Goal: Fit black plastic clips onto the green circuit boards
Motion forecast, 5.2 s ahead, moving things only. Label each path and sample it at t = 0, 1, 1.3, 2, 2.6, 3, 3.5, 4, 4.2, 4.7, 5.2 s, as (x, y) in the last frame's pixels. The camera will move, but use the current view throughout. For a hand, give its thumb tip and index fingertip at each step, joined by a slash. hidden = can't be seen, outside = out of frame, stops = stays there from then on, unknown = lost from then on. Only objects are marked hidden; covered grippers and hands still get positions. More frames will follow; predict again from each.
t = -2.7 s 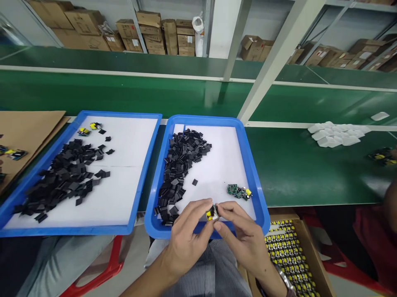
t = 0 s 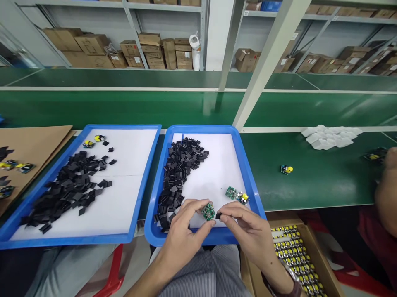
small green circuit board with yellow transformer: (208, 212) (205, 217) (207, 216) (210, 217) (211, 219) (211, 222) (212, 232) (205, 225) (204, 226) (219, 217) hidden
left hand: (209, 220)/(209, 200) (207, 225)/(209, 201) (206, 225)/(210, 205) (208, 225)/(212, 207) (210, 228)/(216, 210) (211, 230)/(217, 212) (219, 242)/(220, 217) (208, 228)/(212, 213) (208, 230)/(211, 214) (216, 229)/(216, 205) (218, 206)/(228, 189)
right hand: (224, 218)/(220, 214) (220, 222)/(213, 219) (219, 223)/(212, 218) (220, 223)/(215, 220) (219, 225)/(214, 226) (220, 223)/(216, 225) (220, 227)/(219, 225) (218, 223)/(214, 214) (218, 232)/(212, 219) (232, 221)/(232, 209) (266, 173)/(268, 163)

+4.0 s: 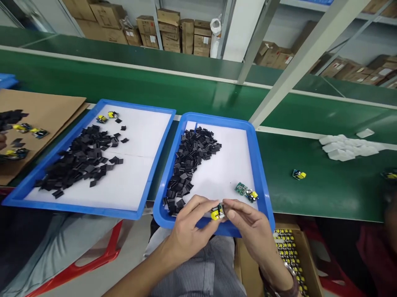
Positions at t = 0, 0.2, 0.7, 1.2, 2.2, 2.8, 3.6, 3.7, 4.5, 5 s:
small green circuit board with yellow transformer: (218, 213) (218, 213) (231, 208) hidden hidden (302, 172) stops
small green circuit board with yellow transformer: (241, 189) (241, 189) (241, 189) (241, 189) (216, 213) (203, 199) (222, 199) (226, 202) (227, 206) (228, 206)
black plastic clip: hidden hidden hidden hidden (207, 166) (220, 172) (227, 201) (225, 201) hidden hidden
left hand: (216, 216)/(224, 202) (216, 218)/(224, 204) (225, 219)/(230, 196) (225, 198)/(238, 183) (216, 224)/(223, 200) (201, 206)/(205, 186) (220, 206)/(220, 189) (221, 209)/(221, 193) (216, 211)/(223, 196) (221, 216)/(224, 200)
right hand: (228, 214)/(224, 204) (228, 222)/(224, 209) (240, 213)/(241, 202) (276, 173)/(279, 164) (209, 165)/(207, 167) (226, 174)/(213, 176) (230, 199)/(228, 197) (230, 200)/(227, 199) (230, 213)/(225, 208) (228, 214)/(223, 209)

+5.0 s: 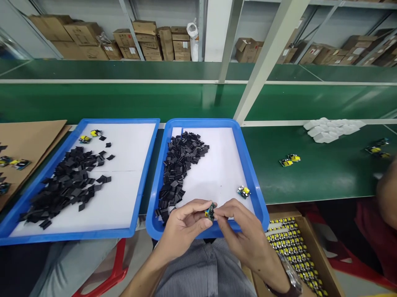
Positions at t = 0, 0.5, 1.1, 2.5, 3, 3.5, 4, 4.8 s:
small green circuit board with yellow transformer: (210, 212) (210, 212) (212, 211) (279, 175) (281, 157) stops
small green circuit board with yellow transformer: (244, 191) (244, 191) (244, 191) (243, 186) (208, 190) (161, 195) (185, 206) (211, 205)
black plastic clip: hidden hidden hidden hidden hidden (182, 197) (193, 200) (232, 208)
left hand: (212, 221)/(213, 204) (213, 220)/(215, 204) (209, 217)/(213, 202) (235, 202)/(248, 189) (231, 213)/(241, 209) (154, 198)/(158, 185) (188, 206)/(193, 203) (213, 213)/(217, 192)
right hand: (219, 218)/(213, 214) (219, 216)/(213, 216) (218, 222)/(216, 206) (280, 169)/(279, 169) (269, 154)/(266, 150) (183, 199)/(182, 197) (207, 206)/(192, 201) (234, 210)/(233, 207)

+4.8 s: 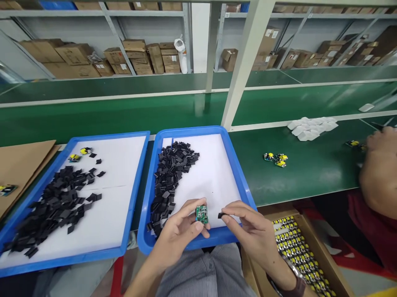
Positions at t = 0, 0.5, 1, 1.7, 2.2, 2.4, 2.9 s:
small green circuit board with yellow transformer: (202, 214) (209, 221) (207, 223) (206, 221) (205, 222) stops
black plastic clip: (221, 215) (214, 220) hidden hidden (210, 217) (211, 219) (203, 222)
left hand: (203, 223)/(207, 201) (208, 230)/(209, 209) (208, 232)/(212, 213) (208, 228)/(211, 212) (208, 227)/(208, 214) (208, 228)/(209, 216) (207, 230)/(205, 216)
right hand: (224, 217)/(221, 214) (221, 224)/(214, 221) (217, 228)/(210, 223) (215, 223)/(208, 221) (214, 231)/(210, 215) (213, 231)/(210, 219) (209, 236)/(205, 226)

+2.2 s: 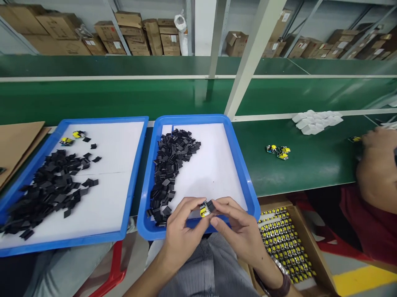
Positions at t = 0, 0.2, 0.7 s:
black plastic clip: (211, 205) (211, 207) (204, 209)
right hand: (214, 218)/(211, 203) (213, 218)/(211, 207) (209, 223)/(205, 213)

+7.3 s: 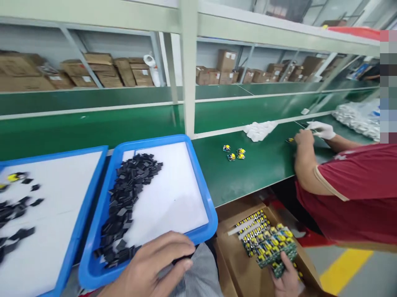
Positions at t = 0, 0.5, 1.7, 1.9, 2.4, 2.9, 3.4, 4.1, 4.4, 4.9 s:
stack of green circuit board strips: (275, 248) (172, 167) hidden hidden hidden hidden hidden hidden hidden hidden
strip of green circuit boards: hidden hidden (164, 205) (158, 209) (158, 219) (169, 219) (168, 219) (174, 211) (172, 215) hidden
strip of green circuit boards: hidden hidden (184, 166) (184, 166) (184, 166) (184, 166) (184, 166) (184, 166) (186, 164) (167, 195)
right hand: (279, 242)/(278, 232) (166, 153)/(164, 159) (175, 202)/(171, 193) (175, 209)/(171, 193) (168, 221)/(162, 202) (170, 224)/(166, 209) (173, 224)/(167, 212) (181, 195)/(180, 188) (189, 170)/(191, 161) (177, 201)/(170, 183)

